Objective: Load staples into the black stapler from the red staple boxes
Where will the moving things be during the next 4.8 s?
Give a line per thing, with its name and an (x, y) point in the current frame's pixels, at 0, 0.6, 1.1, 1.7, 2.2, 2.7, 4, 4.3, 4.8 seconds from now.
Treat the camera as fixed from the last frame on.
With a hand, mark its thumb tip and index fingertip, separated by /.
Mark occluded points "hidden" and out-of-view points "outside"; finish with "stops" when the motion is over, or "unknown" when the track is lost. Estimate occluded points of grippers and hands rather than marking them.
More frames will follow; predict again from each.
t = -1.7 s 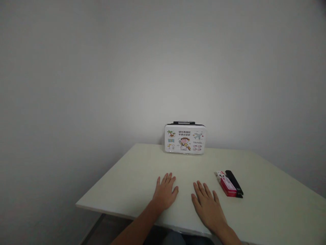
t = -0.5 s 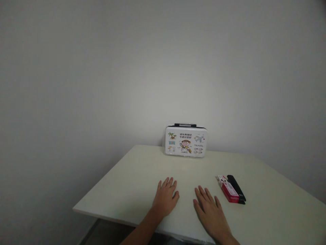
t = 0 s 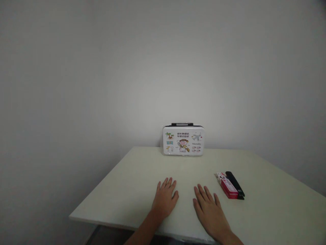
black stapler: (235, 185) (235, 185) (230, 185) (180, 188) (192, 191) (192, 192) stops
red staple box: (230, 186) (230, 186) (225, 187) (168, 190) (155, 180) (142, 195) (140, 197) stops
red staple box: hidden hidden hidden hidden (165, 195) (165, 195) (180, 208) (181, 208) (185, 207)
small white staple box: (220, 177) (220, 177) (216, 177) (170, 180) (170, 177) stops
left hand: (177, 192)/(177, 182) (177, 192)/(177, 182) (177, 193)/(178, 183) (170, 187)/(166, 181) (158, 181)/(156, 179) (144, 195)/(140, 191) (178, 216)/(180, 200) (175, 215)/(176, 204) (176, 215)/(177, 201)
right hand: (195, 202)/(195, 188) (201, 193)/(200, 188) (228, 180)/(225, 182) (178, 182)/(176, 182) (192, 186)/(190, 184) (192, 188)/(190, 185) (208, 180)/(202, 181) (203, 196)/(202, 206) (196, 197)/(197, 202)

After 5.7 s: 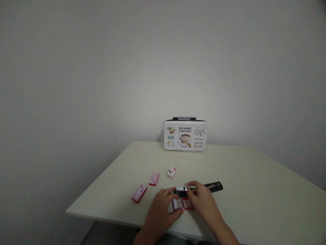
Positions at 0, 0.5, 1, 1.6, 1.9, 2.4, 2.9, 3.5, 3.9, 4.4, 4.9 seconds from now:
black stapler: (199, 189) (199, 189) (199, 189) (199, 189) (194, 190) (183, 188) (182, 188) (185, 190) (173, 189) (148, 187) (149, 186)
red staple box: (139, 193) (139, 193) (139, 193) (139, 193) (139, 193) (139, 193) (143, 193) hidden hidden hidden (132, 193)
red staple box: (154, 179) (154, 179) (154, 179) (154, 179) (154, 179) (154, 179) (154, 179) (159, 179) (161, 179) (138, 179) (137, 178)
red staple box: (183, 203) (177, 203) (183, 203) (186, 203) (186, 203) (177, 205) (149, 196) (166, 184) (159, 187) (149, 190) (140, 194)
small white staple box: (171, 172) (171, 172) (171, 172) (171, 172) (171, 172) (171, 172) (171, 172) (169, 172) (168, 178) (143, 178) (143, 178)
left hand: (180, 211)/(180, 198) (181, 211)/(180, 198) (180, 212)/(178, 199) (188, 214)/(185, 193) (188, 214)/(184, 194) (178, 210)/(176, 202) (150, 195)/(147, 181) (172, 185)/(168, 169) (167, 189)/(170, 178) (138, 187)/(140, 177) (184, 194)/(183, 180)
right hand: (187, 189)/(185, 188) (178, 187)/(178, 189) (196, 206)/(193, 202) (209, 199)/(210, 198) (199, 182)/(198, 180) (182, 190)/(184, 185) (182, 190)/(184, 186) (180, 181)/(181, 183) (172, 182)/(170, 180) (151, 179)/(153, 177) (202, 191)/(203, 178)

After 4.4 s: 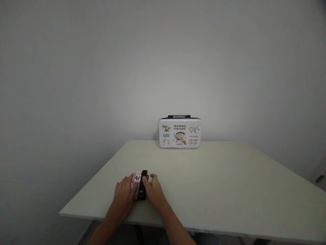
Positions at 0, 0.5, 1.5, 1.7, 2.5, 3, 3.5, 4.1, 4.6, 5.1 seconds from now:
black stapler: (143, 185) (143, 184) (143, 184) (143, 184) (143, 184) (143, 184) (144, 184) (182, 177) (183, 177) (187, 178)
red staple box: (144, 188) (134, 192) stops
left hand: (133, 186)/(135, 176) (178, 190)/(177, 177) stops
right hand: (146, 177)/(149, 175) (196, 186)/(197, 174) (193, 189)/(195, 178) (194, 192)/(195, 180) unknown

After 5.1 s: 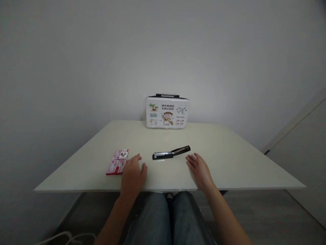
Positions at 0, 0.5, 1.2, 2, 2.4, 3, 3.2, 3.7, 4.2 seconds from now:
red staple box: (120, 167) (158, 173) (162, 167) (171, 169) (168, 170) stops
left hand: (143, 163)/(142, 157) (156, 175)/(159, 167) (160, 172)/(160, 161) (162, 166)/(165, 164) (156, 161)/(154, 154) (159, 165)/(157, 160) stops
right hand: (196, 154)/(194, 154) (167, 166)/(167, 172) (168, 166)/(166, 166) (175, 171)/(173, 167) (168, 171)/(166, 169) (164, 160)/(163, 159) (163, 160)/(163, 159) (167, 162)/(166, 162) (169, 154)/(170, 151)

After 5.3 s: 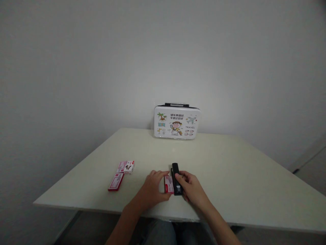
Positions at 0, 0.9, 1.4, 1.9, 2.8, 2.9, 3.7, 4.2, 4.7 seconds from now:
black stapler: (177, 179) (178, 181) (178, 181) (178, 180) (178, 179) (177, 179) (191, 176) (236, 175) (236, 177)
red staple box: (116, 182) (153, 186) (173, 188) (173, 188) (173, 188) (173, 193) hidden hidden hidden
red staple box: (122, 167) (122, 167) (122, 167) (123, 183) (170, 181) (170, 182) (184, 181) (231, 179) (230, 179)
red staple box: (169, 184) (174, 195) (174, 195) (174, 195) (174, 195) (175, 197) hidden hidden hidden
small white staple box: (129, 166) (129, 166) (129, 166) (129, 166) (131, 165) (130, 165) (182, 168) (224, 167) (220, 167)
left hand: (169, 196)/(171, 173) (152, 196)/(153, 178) (161, 182)/(162, 164) (126, 189)/(126, 175) (133, 163)/(133, 163) (129, 163)/(128, 163) (180, 165)/(178, 164) (221, 164)/(209, 158) (166, 176)/(167, 167)

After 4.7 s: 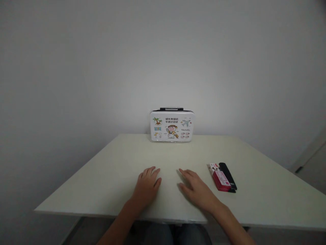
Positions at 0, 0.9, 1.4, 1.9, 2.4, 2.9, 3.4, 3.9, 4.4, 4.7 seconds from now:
black stapler: (228, 177) (228, 177) (228, 177) (228, 177) (228, 177) (228, 177) (228, 177) (225, 176) (167, 177) (172, 177)
red staple box: (223, 178) (223, 178) (223, 178) (223, 178) (223, 178) (223, 178) (223, 178) (220, 178) (160, 179) (152, 178)
small white staple box: (213, 167) (213, 167) (213, 167) (213, 167) (213, 167) (213, 167) (213, 167) (211, 168) (160, 167) (156, 167)

